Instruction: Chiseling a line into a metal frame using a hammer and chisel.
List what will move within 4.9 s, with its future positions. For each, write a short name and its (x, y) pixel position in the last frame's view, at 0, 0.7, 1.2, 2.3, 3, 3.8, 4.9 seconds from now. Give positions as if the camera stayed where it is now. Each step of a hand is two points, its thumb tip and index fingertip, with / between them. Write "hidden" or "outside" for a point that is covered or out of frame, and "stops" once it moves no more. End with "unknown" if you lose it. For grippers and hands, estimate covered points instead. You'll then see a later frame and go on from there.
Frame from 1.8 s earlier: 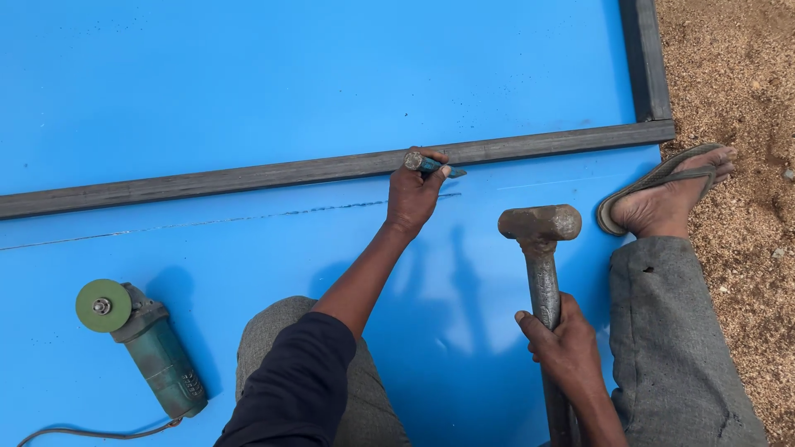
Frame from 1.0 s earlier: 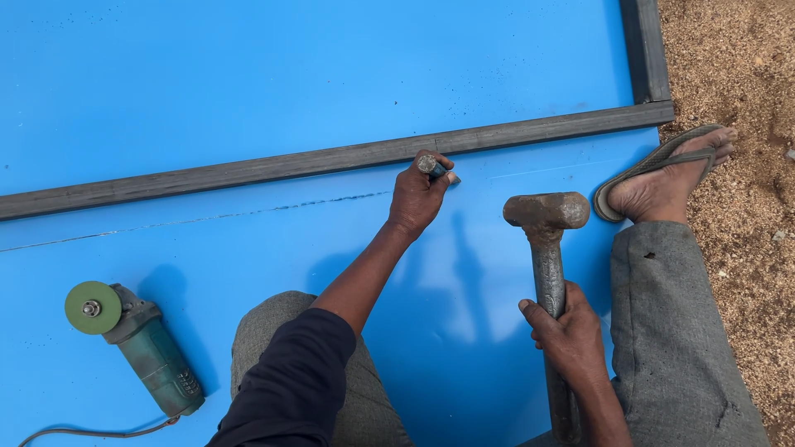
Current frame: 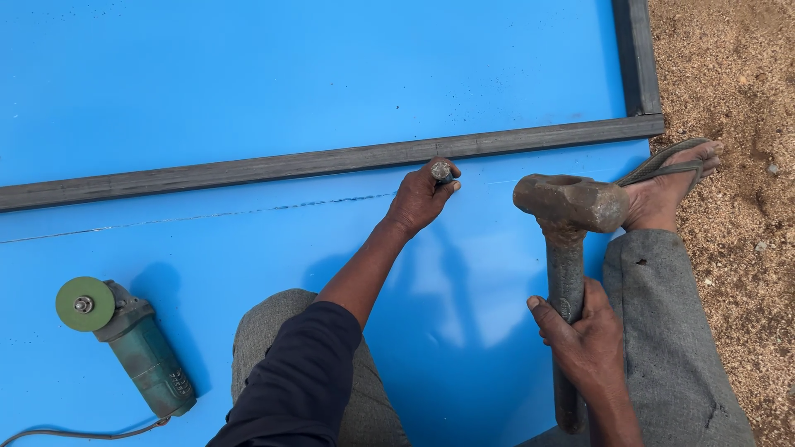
steel sledge hammer: (565, 263) (538, 226) (531, 275) (576, 270) (539, 271) (581, 265) (538, 284)
teal metal chisel: (443, 175) (456, 179) (451, 187) (459, 191) (434, 172) (460, 176) (417, 156)
left hand: (459, 185)/(455, 179) (464, 189)/(458, 176) (457, 184)/(453, 172) (473, 195)/(468, 186) (450, 174)/(449, 168) (476, 184)/(471, 178) (429, 158)/(426, 154)
right hand: (533, 302)/(556, 295) (505, 261)/(540, 249) (508, 309)/(527, 298) (541, 309)/(562, 301) (515, 304)/(536, 293) (545, 303)/(567, 298) (517, 315)/(535, 311)

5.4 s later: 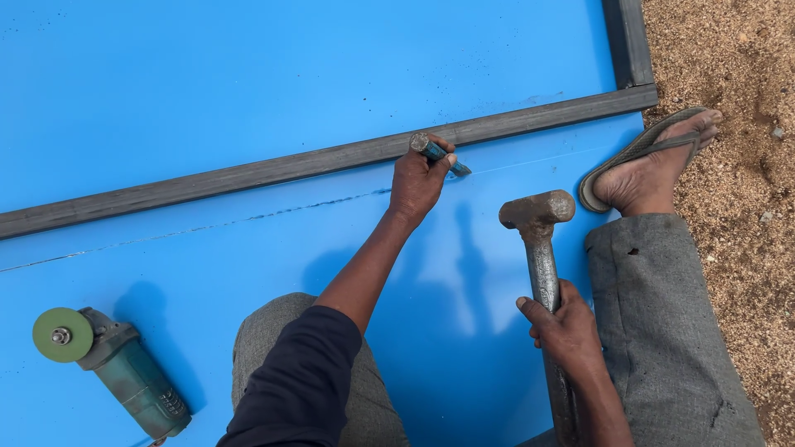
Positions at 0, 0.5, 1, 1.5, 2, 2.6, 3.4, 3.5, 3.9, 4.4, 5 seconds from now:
steel sledge hammer: (542, 267) (556, 263) (581, 236) (568, 264) (563, 263) (619, 267) (577, 266) (581, 262) (573, 265) (569, 266) (581, 264)
teal metal chisel: (439, 155) (458, 168) (481, 173) (452, 157) (463, 156) (493, 161) (455, 154) (476, 160) (480, 163) (477, 159) (487, 167)
left hand: (453, 157)/(448, 151) (478, 175)/(472, 164) (491, 179)/(483, 170) (466, 157)/(463, 152) (483, 164)/(478, 158) (506, 172)/(497, 159) (472, 155)/(468, 148) (490, 171)/(487, 161) (500, 173)/(494, 163) (497, 168)/(491, 160) (505, 174)/(500, 166)
right hand: (519, 299)/(541, 290) (530, 299)/(553, 289) (538, 269)/(583, 255) (537, 293)/(555, 291) (537, 296)/(555, 292) (573, 306)/(601, 307) (550, 300)/(571, 300) (555, 302)/(577, 299) (551, 305)/(573, 300) (549, 305)/(572, 301) (556, 304)/(578, 294)

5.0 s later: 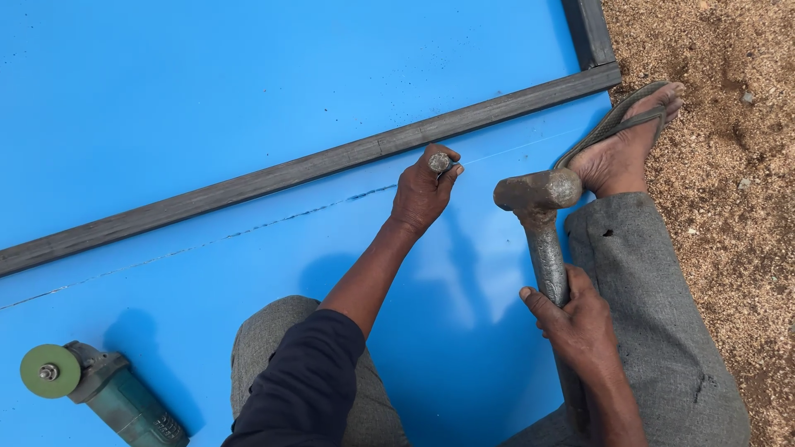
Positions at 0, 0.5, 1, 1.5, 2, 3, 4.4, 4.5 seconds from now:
steel sledge hammer: (545, 250) (571, 251) (644, 248) (534, 241) (551, 250) (536, 243) (569, 251) (567, 252)
teal metal chisel: (442, 164) (460, 143) (473, 149) (421, 138) (437, 151) (451, 166) (463, 151) (463, 150)
left hand: (461, 169)/(454, 161) (475, 152)/(466, 145) (483, 157)/(472, 143) (435, 145)/(428, 139) (454, 152)/(450, 145) (466, 163)/(460, 151) (483, 158)/(476, 149) (482, 157)/(476, 149)
right hand: (525, 293)/(547, 280) (543, 295)/(568, 275) (579, 294)/(614, 298) (507, 270)/(525, 266) (525, 277)/(541, 271) (511, 281)/(533, 274) (542, 284)/(557, 282) (541, 284)/(557, 283)

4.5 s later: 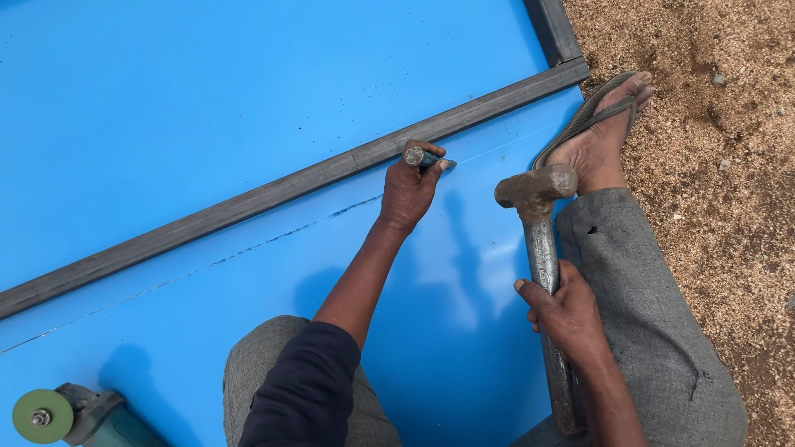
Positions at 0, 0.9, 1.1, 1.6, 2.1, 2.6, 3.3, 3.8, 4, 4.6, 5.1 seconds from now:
steel sledge hammer: (540, 248) (507, 209) (543, 226) (561, 241) (557, 243) (640, 242) (567, 247) (561, 252) (560, 250) (562, 252) (552, 228)
teal metal chisel: (429, 159) (427, 145) (427, 142) (436, 146) (441, 148) (470, 151) (448, 154) (451, 154) (451, 154) (452, 154) (474, 166)
left hand: (448, 164)/(441, 157) (464, 169)/(455, 155) (443, 152)/(436, 146) (457, 148)/(449, 142) (461, 151)/(453, 143) (484, 158)/(470, 149) (465, 161)/(458, 150) (470, 158)/(465, 149) (470, 158)/(463, 148) (474, 159)/(466, 150) (479, 169)/(471, 158)
right hand: (519, 283)/(535, 280) (507, 250)/(538, 231) (513, 271)/(535, 268) (533, 278)/(552, 273) (530, 280)/(548, 275) (570, 282)/(612, 279) (537, 280)/(554, 281) (535, 284)/(552, 282) (534, 284)/(551, 282) (536, 288)/(554, 285) (519, 271)/(558, 259)

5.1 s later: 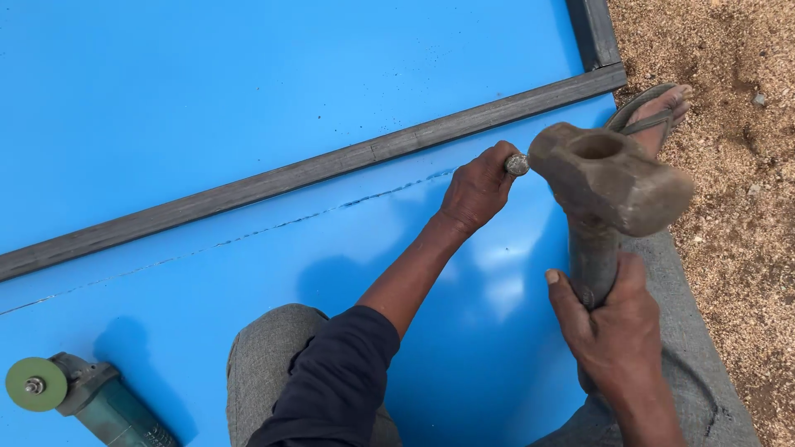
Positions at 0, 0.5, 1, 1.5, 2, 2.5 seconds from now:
steel sledge hammer: (594, 238) (542, 259) (519, 251) (512, 248) (502, 242) (488, 248)
teal metal chisel: (513, 165) (417, 132) (395, 162) (371, 164) (363, 161) (350, 169)
left hand: (518, 169)/(511, 157) (434, 136)/(429, 131) (414, 171)/(405, 163) (387, 167)/(380, 152) (370, 172)/(357, 153) (365, 171)/(357, 161)
right hand: (553, 278)/(595, 270) (518, 296)/(536, 297) (497, 290)/(516, 289) (492, 286)/(511, 281) (482, 283)/(500, 276) (471, 289)/(488, 282)

